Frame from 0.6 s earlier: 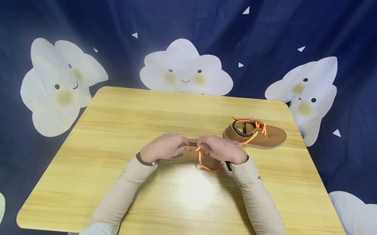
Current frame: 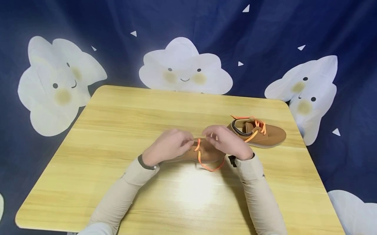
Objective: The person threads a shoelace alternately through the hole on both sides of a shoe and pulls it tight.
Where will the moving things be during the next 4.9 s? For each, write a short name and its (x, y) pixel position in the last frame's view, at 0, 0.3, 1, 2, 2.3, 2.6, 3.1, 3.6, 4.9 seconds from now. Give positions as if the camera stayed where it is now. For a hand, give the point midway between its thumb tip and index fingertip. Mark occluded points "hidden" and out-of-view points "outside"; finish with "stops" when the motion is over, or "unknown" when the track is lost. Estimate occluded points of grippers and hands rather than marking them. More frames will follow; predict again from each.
left hand: (190, 145) (195, 150) (191, 152) (185, 149) (185, 150) (184, 149) (179, 148) (178, 133) (172, 128)
right hand: (203, 138) (198, 146) (198, 149) (199, 153) (198, 155) (198, 154) (198, 155) (206, 149) (205, 165)

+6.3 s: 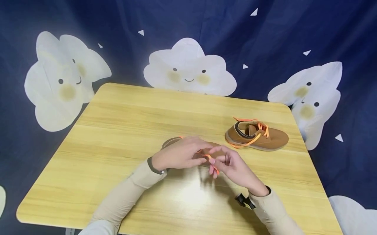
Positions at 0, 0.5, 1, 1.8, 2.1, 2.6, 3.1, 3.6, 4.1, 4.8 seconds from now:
orange shoelace: (209, 159) (212, 156) (215, 156) (200, 141) (200, 141) (204, 141) (210, 153) (205, 154) stops
left hand: (209, 156) (206, 155) (207, 154) (204, 136) (204, 137) (207, 146) (192, 149) (190, 150) (192, 154) (197, 154)
right hand: (209, 160) (210, 150) (212, 147) (198, 128) (196, 134) (198, 136) (203, 132) (200, 138) stops

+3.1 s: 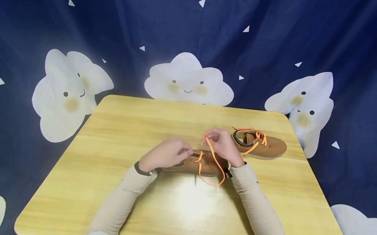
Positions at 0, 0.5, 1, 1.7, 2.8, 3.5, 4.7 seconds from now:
orange shoelace: (209, 160) (204, 162) (203, 162) (203, 159) (205, 161) (203, 158) (191, 162)
left hand: (191, 156) (189, 157) (191, 162) (196, 161) (198, 158) (193, 162) (169, 191)
right hand: (202, 140) (198, 146) (200, 146) (198, 144) (208, 164) (209, 167) (210, 160)

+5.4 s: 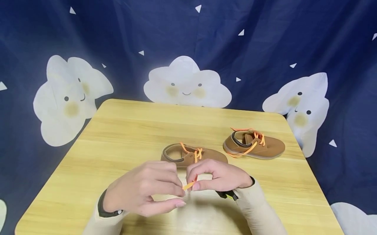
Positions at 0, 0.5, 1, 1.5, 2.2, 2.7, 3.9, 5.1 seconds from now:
orange shoelace: (193, 172) (207, 154) (203, 155) (199, 155) (198, 156) (198, 157) (198, 154) (188, 164)
left hand: (183, 202) (188, 149) (189, 160) (187, 159) (187, 160) (187, 159) (183, 166) (145, 183)
right hand: (190, 188) (211, 140) (200, 141) (193, 152) (192, 153) (193, 155) (207, 161) (207, 159)

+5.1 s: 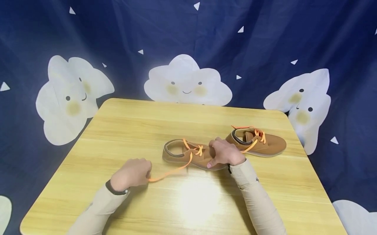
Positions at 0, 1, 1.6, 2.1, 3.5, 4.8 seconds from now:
orange shoelace: (188, 162) (191, 161) (190, 160) (190, 160) (191, 156) (194, 150)
left hand: (146, 181) (192, 167) (189, 168) (189, 168) (168, 149) (177, 141)
right hand: (207, 157) (195, 149) (194, 152) (199, 153) (207, 156) (189, 127)

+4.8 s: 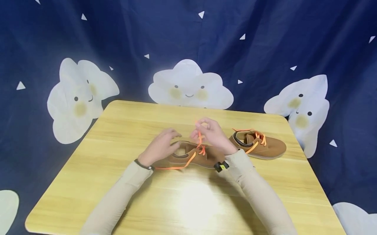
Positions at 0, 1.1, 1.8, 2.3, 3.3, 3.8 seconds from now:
left hand: (181, 142) (195, 143) (195, 145) (197, 143) (178, 122) (192, 133)
right hand: (192, 127) (200, 149) (198, 148) (198, 148) (206, 155) (205, 155)

